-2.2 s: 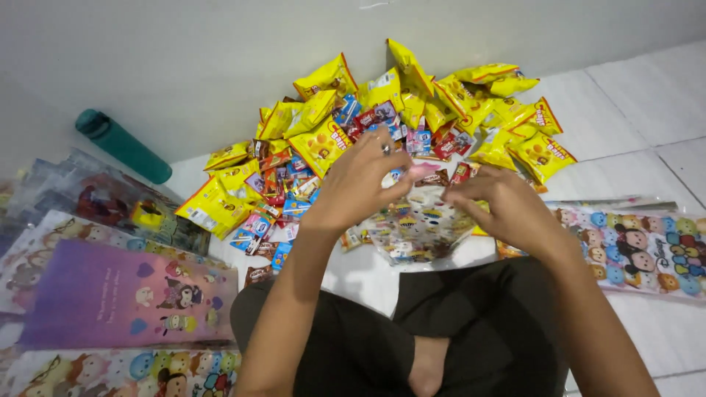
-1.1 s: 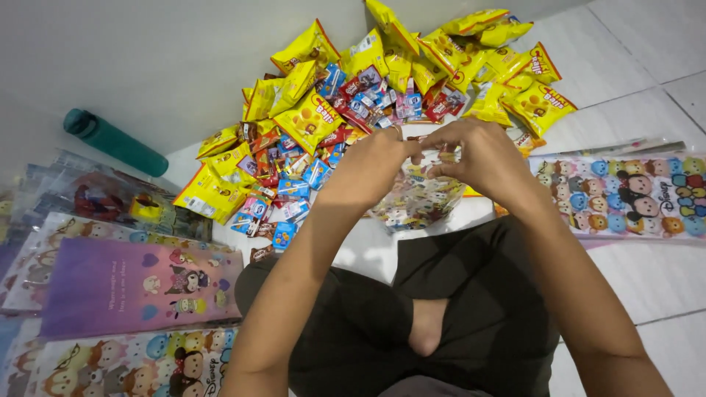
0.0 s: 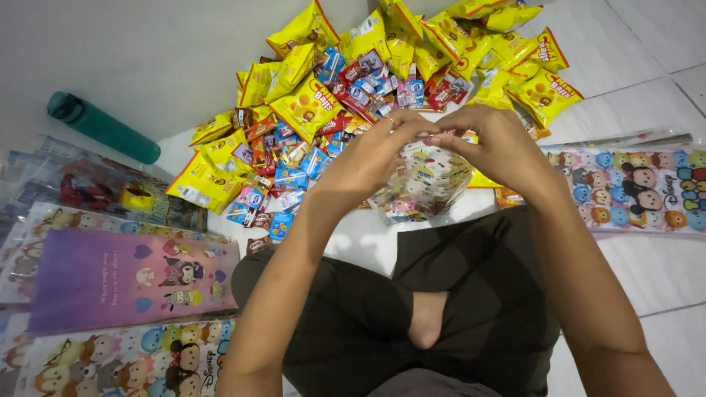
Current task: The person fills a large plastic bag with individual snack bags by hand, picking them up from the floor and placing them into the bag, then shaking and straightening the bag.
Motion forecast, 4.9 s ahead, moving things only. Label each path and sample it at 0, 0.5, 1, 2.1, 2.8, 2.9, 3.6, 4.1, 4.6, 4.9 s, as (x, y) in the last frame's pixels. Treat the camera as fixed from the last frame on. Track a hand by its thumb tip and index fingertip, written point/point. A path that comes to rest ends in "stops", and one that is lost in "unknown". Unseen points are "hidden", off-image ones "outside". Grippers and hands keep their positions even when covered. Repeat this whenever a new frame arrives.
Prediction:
clear cartoon-print plastic bag: (422, 180) (423, 168) (421, 166) (413, 170) (405, 177) (400, 176) (398, 175) (405, 169) (403, 163) (275, 157)
yellow Chiki Balls snack bag: (481, 171) (481, 171) (478, 166) (518, 13) (402, 160) (403, 181) (402, 180) (407, 173) (398, 173) (267, 185)
left hand: (400, 161)/(436, 135) (359, 179)/(360, 171) (360, 172)/(358, 180) (354, 169)/(353, 166) (342, 161)/(343, 164) (342, 161)/(343, 162) (342, 160)/(344, 147) (335, 164)/(329, 130) (381, 146)/(360, 147) (198, 135)/(192, 158)
right hand: (434, 141)/(426, 133) (486, 95)/(470, 85) (482, 160)/(513, 155) (535, 39)/(548, 4) (462, 145)/(463, 116) (462, 158)/(462, 113) (435, 145)/(439, 135) (468, 138)/(469, 137) (481, 137)/(482, 132) (429, 191)/(430, 190)

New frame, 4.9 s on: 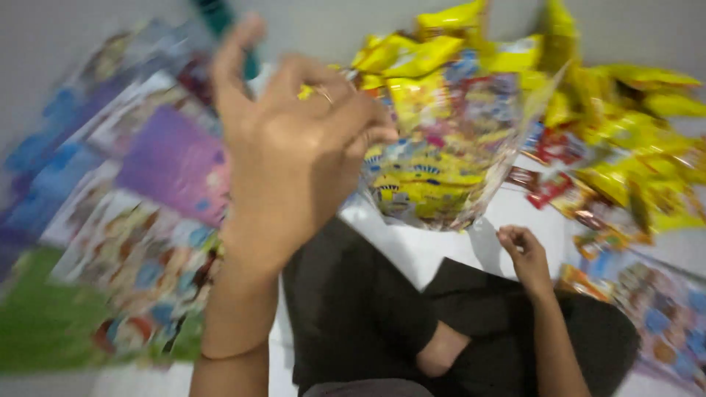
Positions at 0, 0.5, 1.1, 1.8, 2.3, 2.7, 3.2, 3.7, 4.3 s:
clear cartoon-print plastic bag: (447, 154) (127, 256) (124, 328) (179, 310) stops
yellow Chiki Balls snack bag: (430, 179) (111, 302) (152, 338) (179, 317) stops
Disney Tsum Tsum plastic bag: (656, 314) (656, 314) (656, 314) (656, 314) (656, 314) (656, 314) outside outside outside
left hand: (395, 99)/(382, 121) outside (20, 317)/(23, 319) (78, 255)/(60, 241) (409, 231)/(416, 219) (408, 255)/(420, 245) (399, 256)/(408, 246) (397, 257)/(407, 247) (414, 240)/(415, 234)
right hand: (503, 236)/(503, 235) (465, 261)/(469, 257) (469, 264)/(473, 259) (468, 264)/(473, 261) (607, 302)/(618, 292) (598, 319)/(611, 311) (614, 328)/(623, 309) (613, 323)/(633, 335) (698, 263)/(683, 268)

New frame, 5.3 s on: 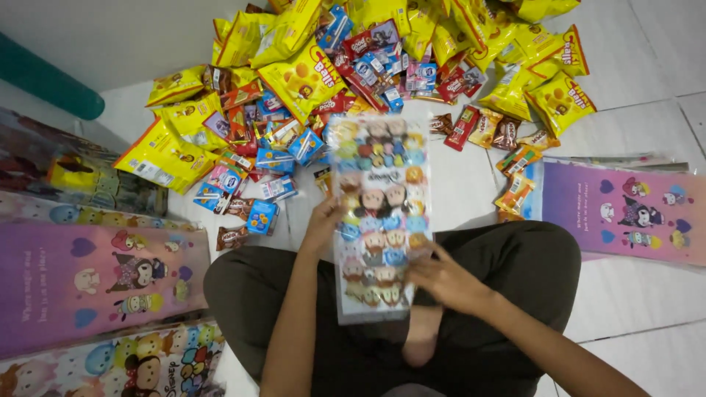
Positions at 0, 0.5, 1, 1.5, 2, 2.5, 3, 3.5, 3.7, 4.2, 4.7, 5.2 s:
Disney Tsum Tsum plastic bag: (381, 215) (370, 177) (365, 177) (360, 177) (366, 178) (372, 167) (376, 167) (376, 163) (381, 162) (353, 172) (348, 172) (348, 168)
small pink and blue snack packet: (278, 189) (278, 189) (278, 189) (278, 189) (278, 189) (290, 177) (386, 226) (363, 231) (365, 231) (361, 233) (359, 229) (362, 235)
orange snack packet: (515, 194) (515, 194) (515, 194) (515, 194) (515, 194) (515, 194) (515, 194) (515, 194) (505, 190) (476, 180) (387, 212) (376, 227)
left hand: (347, 205)/(347, 194) (358, 217)/(346, 193) (374, 240)/(374, 224) (351, 237)/(366, 230) (346, 221)/(345, 193) (299, 189)/(283, 172) (380, 237)/(383, 213) (361, 239)/(362, 215) (365, 237)/(365, 220) (358, 234)/(363, 226) (366, 256)/(365, 211) (374, 247)/(375, 216)
right hand: (410, 282)/(407, 281) (431, 207)/(429, 207) (414, 225)/(415, 222) (414, 222)/(414, 208) (413, 234)/(404, 227) (412, 230)/(398, 214) (413, 236)/(398, 213) (416, 213)/(417, 210) (485, 182)/(499, 171) (465, 186)/(468, 171) (384, 222)/(385, 200) (364, 238)/(373, 227)

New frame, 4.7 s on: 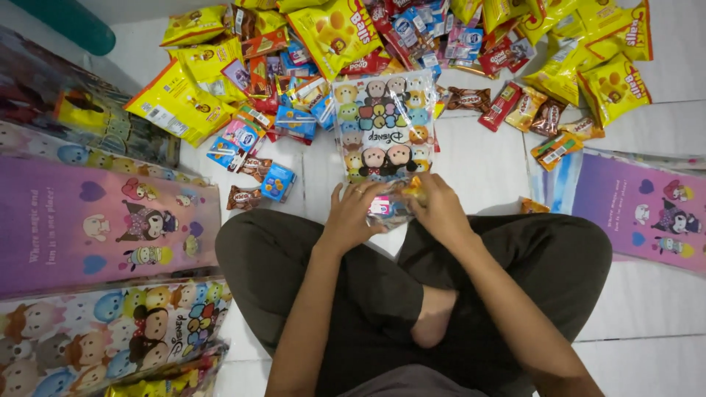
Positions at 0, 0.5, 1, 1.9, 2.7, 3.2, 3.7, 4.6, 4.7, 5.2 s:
orange snack packet: (413, 191) (398, 205) (396, 209) (395, 211) hidden hidden hidden hidden hidden (403, 214)
red snack packet: (436, 143) (436, 143) (436, 145) (446, 151) (396, 204) (403, 212) (410, 204) (401, 206) (400, 206) (392, 207)
thin orange wafer bar: hidden hidden hidden hidden hidden hidden (429, 160) (466, 186) (433, 195) (408, 206)
left hand: (384, 234)/(388, 187) (392, 226)/(397, 194) (392, 225)/(398, 197) (394, 227)/(399, 199) (398, 227)/(394, 195) (397, 234)/(400, 198) (408, 220)/(404, 191) (392, 224)/(394, 190) (393, 224)/(394, 189) (366, 196)/(367, 174)
right hand: (407, 201)/(412, 178) (384, 215)/(394, 205) (441, 149)/(448, 144) (442, 168)/(456, 171) (399, 212)/(403, 205) (432, 182)/(427, 177) (426, 178)/(427, 149) (467, 196)/(474, 181) (438, 208)/(444, 190) (435, 198)/(433, 183)

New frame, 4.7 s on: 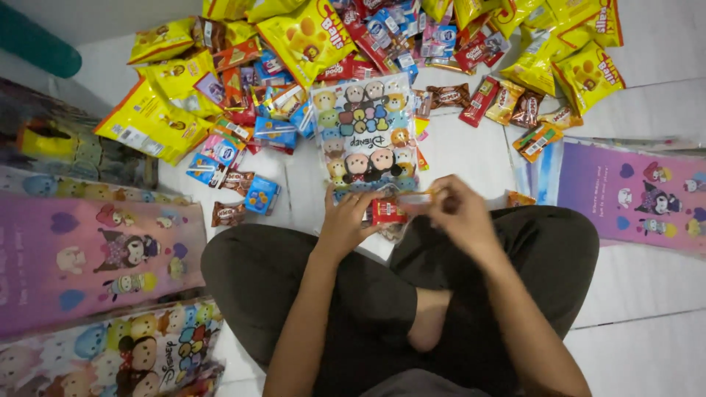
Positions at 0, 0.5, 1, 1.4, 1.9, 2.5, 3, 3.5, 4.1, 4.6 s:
Disney Tsum Tsum plastic bag: (367, 149) (364, 150) (368, 149) (366, 149) (362, 146) (414, 191) (449, 222) (416, 232) (372, 127) (398, 111)
orange snack packet: hidden (393, 219) (396, 219) (392, 210) (398, 203) hidden hidden hidden hidden hidden
red snack packet: (388, 211) (381, 212) (384, 212) (379, 209) (385, 203) (401, 197) hidden hidden hidden hidden
thin orange wafer bar: (420, 198) (397, 211) (398, 209) (403, 204) (410, 198) (435, 200) hidden hidden hidden hidden
left hand: (383, 229)/(381, 194) (353, 204)/(353, 182) (350, 220)/(356, 220) (341, 215)/(340, 218) (346, 215)/(338, 213) (329, 199)/(321, 204) (334, 197)/(343, 222) (321, 196)/(289, 168) (397, 220)/(373, 198) (406, 223)/(385, 189)
right hand: (426, 210)/(432, 193) (423, 200)/(421, 184) (408, 212)/(412, 205) (429, 204)/(431, 203) (440, 193)/(443, 194) (509, 169)/(508, 174) (594, 165)/(589, 171) (522, 158)/(526, 160) (394, 215)/(413, 188) (407, 207)/(414, 189)

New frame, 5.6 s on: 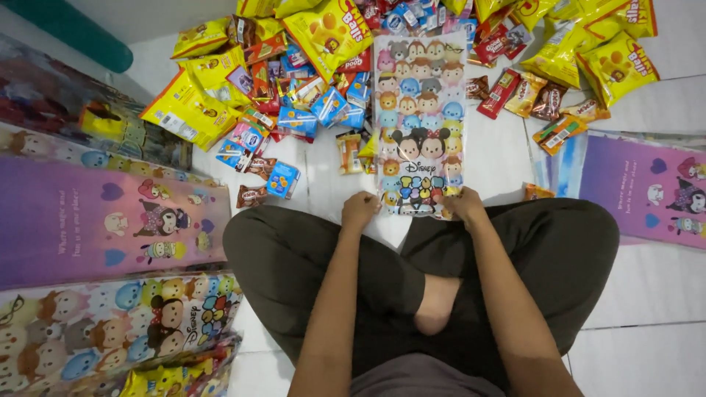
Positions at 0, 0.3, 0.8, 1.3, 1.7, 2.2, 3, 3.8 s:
Disney Tsum Tsum plastic bag: (420, 124) (423, 122) (425, 118) (424, 118) (421, 118) (408, 122) (401, 123) (409, 123)
left hand: (375, 199)/(375, 198) (378, 191)/(374, 188) (394, 181)/(388, 180) (387, 182)/(386, 180) (397, 186)/(390, 184) (404, 197)/(395, 189) (399, 210)/(385, 195) (393, 188)/(386, 195)
right hand: (433, 198)/(449, 194) (437, 202)/(457, 173) (422, 208)/(435, 189) (424, 210)/(435, 190) (423, 207)/(431, 190) (422, 210)/(432, 191) (443, 201)/(448, 180) (429, 205)/(430, 195)

